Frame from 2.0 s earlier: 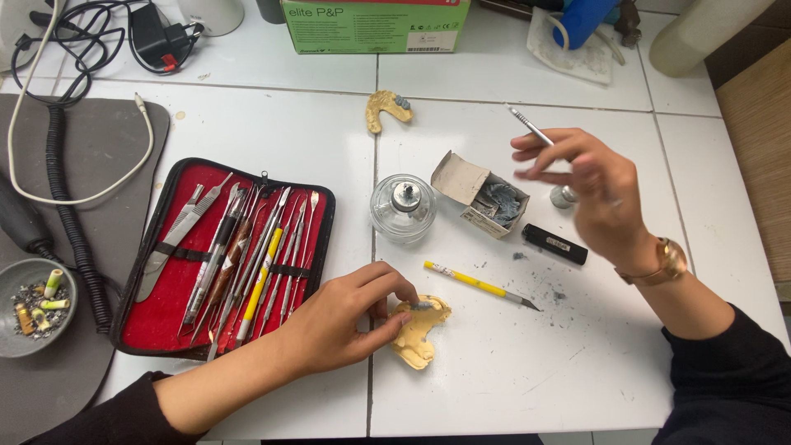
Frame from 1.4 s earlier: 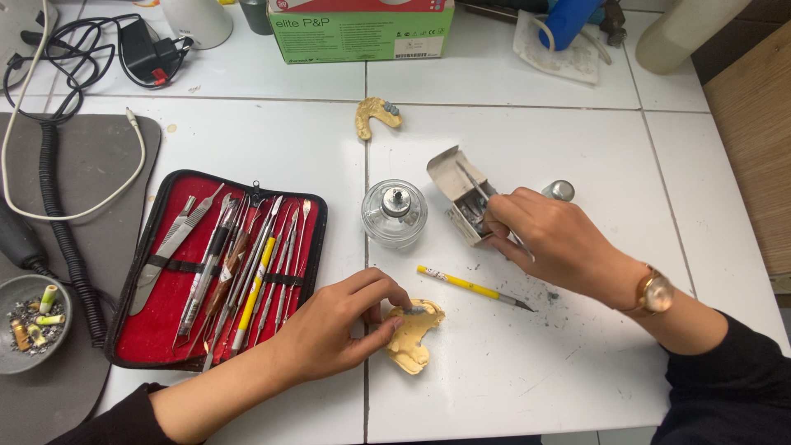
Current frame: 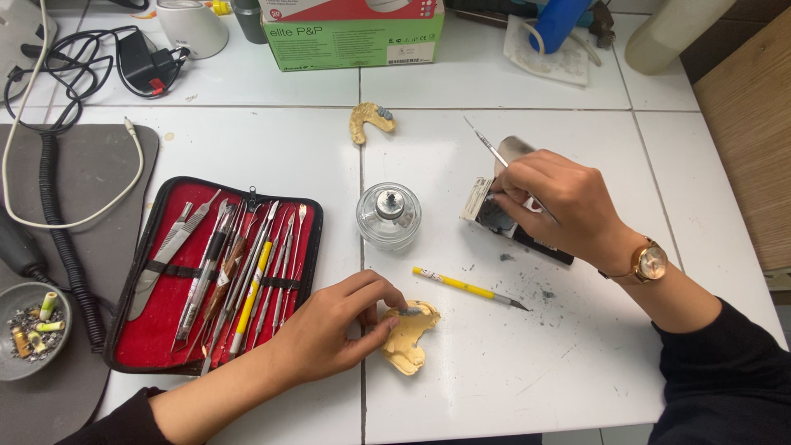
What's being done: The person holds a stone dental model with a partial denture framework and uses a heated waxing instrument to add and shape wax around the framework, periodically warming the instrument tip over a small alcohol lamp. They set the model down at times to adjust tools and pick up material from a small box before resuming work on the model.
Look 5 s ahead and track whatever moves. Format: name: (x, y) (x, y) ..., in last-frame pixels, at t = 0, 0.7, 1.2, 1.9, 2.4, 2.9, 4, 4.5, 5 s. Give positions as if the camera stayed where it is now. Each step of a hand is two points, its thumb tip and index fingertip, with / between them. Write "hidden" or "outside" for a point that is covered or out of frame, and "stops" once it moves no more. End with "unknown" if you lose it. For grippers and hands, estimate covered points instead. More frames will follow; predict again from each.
yellow stone dental model with full palate: (408, 334) (405, 334) (405, 334) (405, 334) (405, 334) (405, 334) (376, 341) stops
metal waxing instrument: (512, 171) (473, 228) (486, 231) (466, 240) (502, 230) (486, 228) (454, 272) (446, 251) (468, 224)
small open cardboard box: (491, 204) (457, 273) (448, 283) (439, 292) (455, 282) (427, 261) (441, 201) stops
curved blue-gray wax piece: (494, 215) (461, 271) (453, 282) (452, 290) (456, 284) (467, 302) (436, 321) (410, 287) (410, 287)
left hand: (392, 327)/(397, 309) (422, 380)/(456, 325) (427, 384)/(454, 326) (423, 373)/(451, 332) (425, 370)/(455, 331) (417, 349)/(440, 287) (377, 382)/(390, 302) (382, 401)/(388, 301) (385, 393)/(402, 299)
right hand: (497, 194)/(510, 193) (483, 254)/(488, 253) (470, 259)/(490, 261) (459, 267)/(479, 270) (474, 256)/(506, 268) (475, 272)/(497, 277) (442, 297)/(476, 289) (466, 269)/(456, 268) (487, 236)/(469, 229)

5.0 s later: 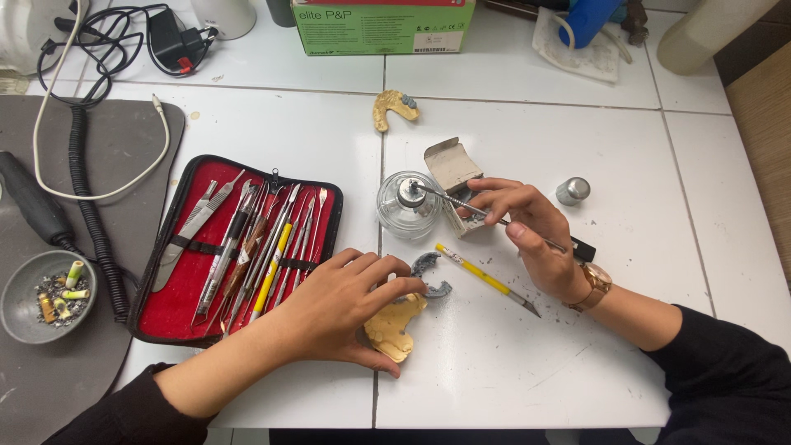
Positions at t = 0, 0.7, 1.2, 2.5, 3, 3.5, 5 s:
metal waxing instrument: (489, 216) (491, 209) (496, 210) (544, 253) (513, 282) stops
black lighter: (582, 250) (582, 250) (582, 250) (582, 250) (567, 245) (556, 241) (476, 213)
left hand: (399, 379)/(420, 288) (398, 378)/(419, 289) (408, 318)/(400, 263) (389, 270)/(388, 211) (386, 266)/(387, 211) (398, 215)/(398, 170) (417, 193)/(410, 185)
right hand: (509, 229)/(490, 221) (507, 224)/(486, 214) (504, 222)/(485, 214) (538, 274)/(510, 252) (522, 296)/(499, 266) (558, 258)/(570, 235) (471, 227)/(478, 204)

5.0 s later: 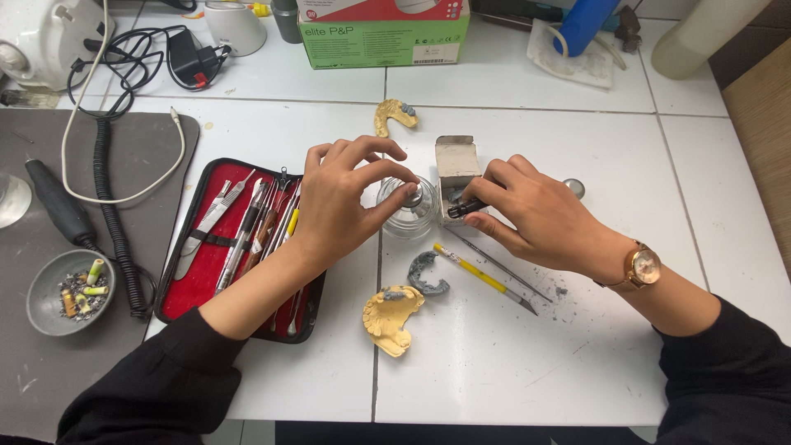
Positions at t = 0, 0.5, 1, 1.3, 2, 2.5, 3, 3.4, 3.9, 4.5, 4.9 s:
black lighter: (468, 208) (468, 209) (468, 215) (464, 204) (452, 216) (455, 194) (448, 191) (456, 198) (461, 184) (448, 192) (446, 192)
left hand: (415, 192)/(408, 184) (414, 182)/(394, 175) (413, 182)/(409, 177) (420, 193)/(405, 186) (416, 188)/(412, 182) (345, 185)/(349, 202) (335, 203)/(338, 197) (343, 210)/(329, 209) (318, 189)/(325, 194) (321, 195)/(327, 194) (322, 198)/(328, 195)
right hand: (468, 225)/(475, 203) (465, 226)/(474, 204) (457, 236)/(467, 207) (451, 231)/(463, 199) (438, 236)/(454, 204) (442, 211)/(459, 183) (441, 209)/(453, 181) (440, 216)/(460, 187) (449, 199)/(470, 179) (442, 211)/(452, 183) (440, 213)/(447, 183)

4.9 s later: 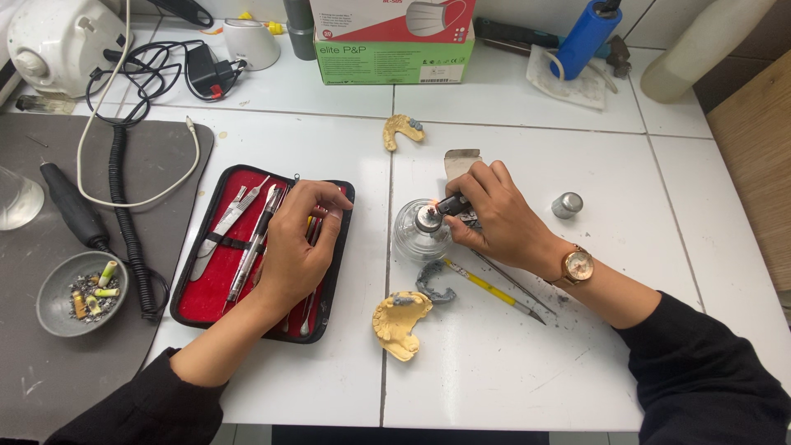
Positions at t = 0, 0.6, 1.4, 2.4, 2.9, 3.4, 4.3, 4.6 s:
yellow stone dental model with full palate: (399, 324) (399, 324) (399, 324) (399, 324) (399, 324) (404, 323) (403, 326) (406, 342)
metal waxing instrument: (506, 276) (506, 276) (506, 276) (506, 276) (506, 276) (506, 276) (504, 256) (542, 229)
black lighter: (454, 204) (457, 197) (455, 202) (499, 149) (535, 230) (531, 225) (523, 231) (523, 231)
left hand: (336, 208)/(342, 205) (338, 208)/(345, 208) (340, 209)/(347, 210) (352, 207)/(357, 203) (414, 317)/(406, 261) (396, 375)/(428, 289) (402, 374)/(434, 288) (419, 385)/(458, 291)
right hand: (446, 225)/(453, 196) (444, 218)/(456, 191) (445, 221)/(453, 193) (498, 166)/(505, 145) (520, 250)/(519, 223) (510, 249)/(510, 218) (506, 260)/(517, 251) (532, 243)/(539, 232)

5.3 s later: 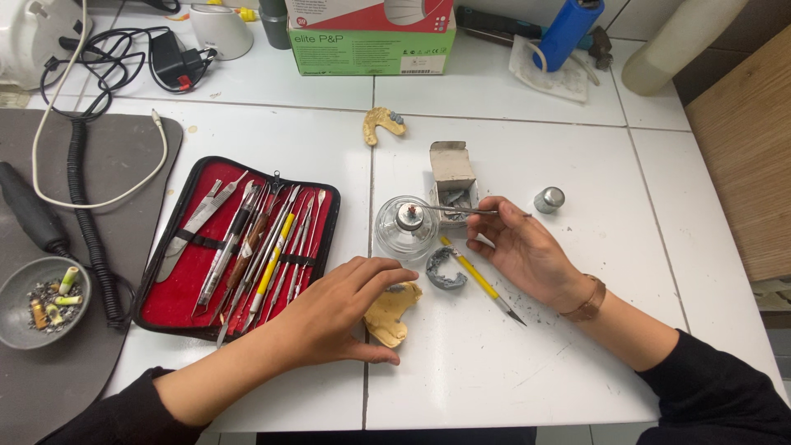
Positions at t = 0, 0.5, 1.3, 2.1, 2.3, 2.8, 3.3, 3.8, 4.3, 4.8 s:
yellow stone dental model with full palate: (391, 313) (390, 309) (390, 310) (384, 302) (372, 283) (374, 276) (379, 289) (385, 296) stops
left hand: (397, 368)/(413, 275) (398, 330)/(389, 279) (392, 360)/(407, 268) (391, 347)/(400, 264) (389, 327)/(385, 242) (392, 325)/(388, 239) (382, 345)/(401, 244) (377, 351)/(401, 253) (380, 351)/(404, 263) (380, 349)/(404, 259)

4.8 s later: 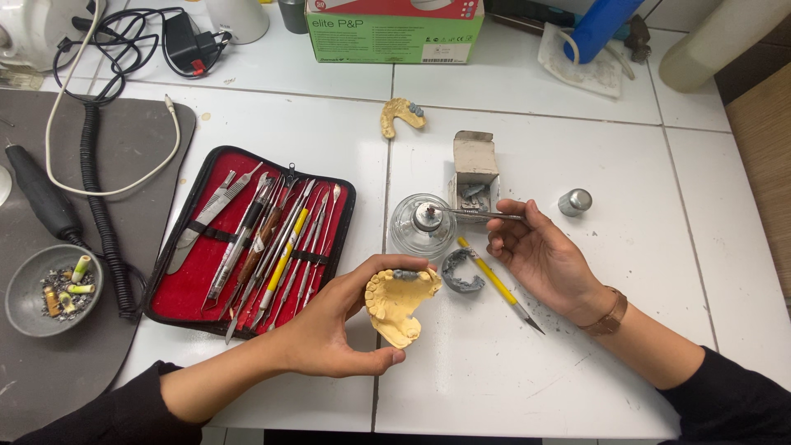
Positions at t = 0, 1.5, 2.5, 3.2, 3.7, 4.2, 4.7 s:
yellow stone dental model with full palate: (399, 304) (402, 309) (408, 321) (406, 321) (406, 320) (405, 310) (405, 313)
metal waxing instrument: (487, 214) (518, 262) (508, 268) (500, 273) (504, 269) (501, 221) (525, 255)
left hand: (394, 358)/(422, 264) (398, 361)/(428, 275) (398, 370)/(435, 290) (398, 371)/(431, 289) (400, 369)/(430, 287) (398, 361)/(426, 276) (399, 367)/(429, 280)
right hand: (535, 205)/(505, 215) (526, 258)/(547, 260) (521, 266)/(543, 271) (507, 279)/(498, 270) (513, 273)/(510, 268) (520, 233)/(517, 222) (541, 259)/(538, 250)

